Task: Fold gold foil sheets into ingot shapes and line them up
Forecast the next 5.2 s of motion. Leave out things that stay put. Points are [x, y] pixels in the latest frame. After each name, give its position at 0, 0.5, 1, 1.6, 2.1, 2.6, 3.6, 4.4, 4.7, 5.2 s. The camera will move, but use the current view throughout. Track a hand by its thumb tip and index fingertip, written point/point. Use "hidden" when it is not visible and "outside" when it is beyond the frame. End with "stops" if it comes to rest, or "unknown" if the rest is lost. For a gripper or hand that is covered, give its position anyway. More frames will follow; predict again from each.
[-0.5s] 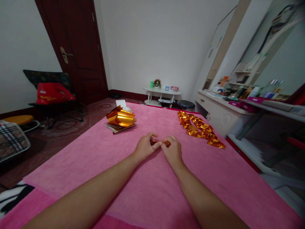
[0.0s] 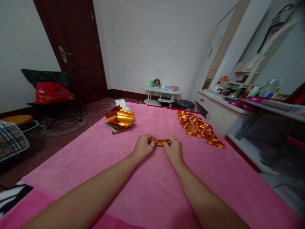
left hand: [153, 142]/[156, 141] [156, 140]/[153, 144] [155, 137]/[151, 144] [156, 138]/[153, 144] [157, 138]/[154, 144] [156, 137]/[154, 144] [155, 136]/[153, 143] [154, 133]/[154, 143] [155, 134]/[154, 142] [156, 135]/[154, 142]
right hand: [166, 143]/[163, 140] [163, 140]/[162, 142] [164, 138]/[165, 144] [164, 138]/[165, 142] stops

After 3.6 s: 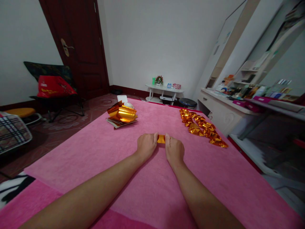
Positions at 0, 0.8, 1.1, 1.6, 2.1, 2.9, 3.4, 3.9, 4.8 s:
gold foil ingot: [161, 139] [161, 136] [162, 137] [162, 136] [211, 135] [199, 134] stops
gold foil sheet with pale backing: hidden hidden hidden hidden hidden [126, 113] [127, 112] [140, 120] [165, 135]
left hand: [158, 133]/[155, 140] [156, 130]/[155, 140] [158, 131]/[156, 139] [158, 132]/[156, 139] [160, 133]/[157, 138] [156, 140]/[157, 142] [122, 115]/[124, 115] unknown
right hand: [167, 135]/[166, 141] [168, 134]/[165, 139] [168, 135]/[165, 139] [169, 135]/[166, 137] [207, 135]/[207, 134] [161, 137]/[157, 135] [161, 137]/[156, 136] [160, 137]/[156, 136] [167, 130]/[173, 124]

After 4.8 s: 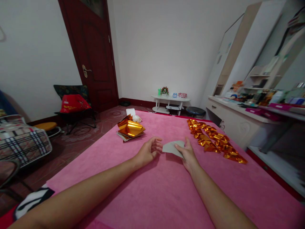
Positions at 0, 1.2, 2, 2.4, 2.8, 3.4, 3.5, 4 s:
gold foil sheet with pale backing: [173, 148] [165, 150] [166, 153] [164, 150] [162, 149] [163, 149] [163, 149] [162, 147]
left hand: [163, 153]/[163, 142] [161, 159]/[167, 156] [162, 153]/[163, 152] [162, 150]/[162, 148] [160, 146]/[160, 147] [157, 142]/[158, 145] [157, 142]/[158, 146] [156, 141]/[155, 146]
right hand: [175, 144]/[181, 136] [170, 155]/[168, 156] [170, 148]/[173, 152] [170, 145]/[170, 144] [170, 145]/[172, 154] [170, 145]/[173, 153] [171, 146]/[172, 152] [170, 145]/[174, 143]

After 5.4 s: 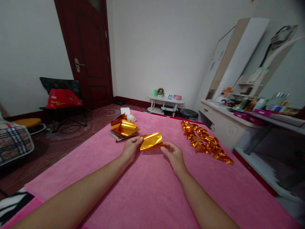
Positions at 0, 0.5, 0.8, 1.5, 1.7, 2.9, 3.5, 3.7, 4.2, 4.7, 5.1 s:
gold foil sheet with pale backing: [152, 141] [158, 146] [158, 147] [159, 149] [159, 150] [158, 151] [157, 155] [157, 155] [159, 157] [161, 156] [163, 156]
left hand: [145, 138]/[146, 140] [149, 143]/[150, 142] [150, 143]/[152, 143] [151, 144]/[150, 144] [151, 144]/[150, 144] [151, 144]/[148, 139] [149, 151]/[151, 146] [149, 149]/[154, 147] [155, 158]/[158, 155] [153, 156]/[155, 153] [154, 157]/[156, 156]
right hand: [162, 147]/[161, 144] [168, 143]/[165, 142] [169, 143]/[168, 143] [169, 143]/[171, 144] [169, 144]/[172, 144] [168, 144]/[172, 144] [167, 151]/[167, 149] [166, 152]/[166, 150] [166, 152]/[162, 152] [142, 147]/[151, 136] [143, 152]/[151, 141]

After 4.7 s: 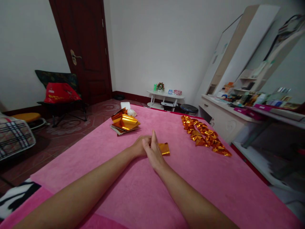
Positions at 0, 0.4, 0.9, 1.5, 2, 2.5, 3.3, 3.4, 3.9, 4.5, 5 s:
gold foil sheet with pale backing: [162, 149] [164, 149] [159, 150] [162, 147] [164, 133] [161, 127] [170, 129] stops
left hand: [154, 149]/[156, 146] [155, 150]/[157, 149] [153, 160]/[157, 151] [155, 151]/[158, 143] [166, 137]/[163, 138] [163, 131]/[162, 134] [165, 134]/[161, 138] [164, 133]/[161, 138] [164, 131]/[161, 137] [173, 138]/[170, 144] [162, 132]/[159, 141]
right hand: [144, 140]/[152, 130] [145, 145]/[153, 135] [164, 145]/[166, 136] [164, 143]/[168, 144] [168, 133]/[170, 138] [162, 134]/[163, 140] [167, 132]/[171, 142] [174, 131]/[175, 139] [177, 130]/[177, 140] [175, 130]/[174, 139] [178, 131]/[178, 141]

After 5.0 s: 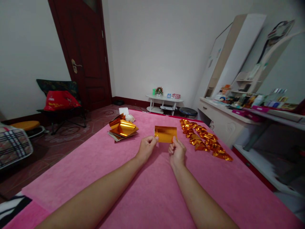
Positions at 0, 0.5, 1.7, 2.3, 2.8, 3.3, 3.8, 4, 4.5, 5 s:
gold foil sheet with pale backing: [165, 134] [170, 134] [159, 142] [158, 144] [163, 138] [159, 139] [159, 143] [160, 143] [161, 148] [163, 150]
left hand: [159, 137]/[156, 146] [161, 138]/[159, 147] [155, 136]/[155, 139] [154, 136]/[155, 136] [151, 136]/[148, 126] [156, 138]/[157, 138] [156, 139]/[156, 142] [154, 137]/[150, 145] [155, 150]/[158, 138] [155, 152]/[159, 152]
right hand: [175, 135]/[175, 146] [169, 135]/[168, 147] [170, 137]/[168, 137] [168, 138]/[167, 141] [171, 138]/[171, 141] [172, 136]/[169, 142] [169, 138]/[168, 140] [170, 139]/[168, 140] [168, 146]/[169, 141] [171, 149]/[165, 146]

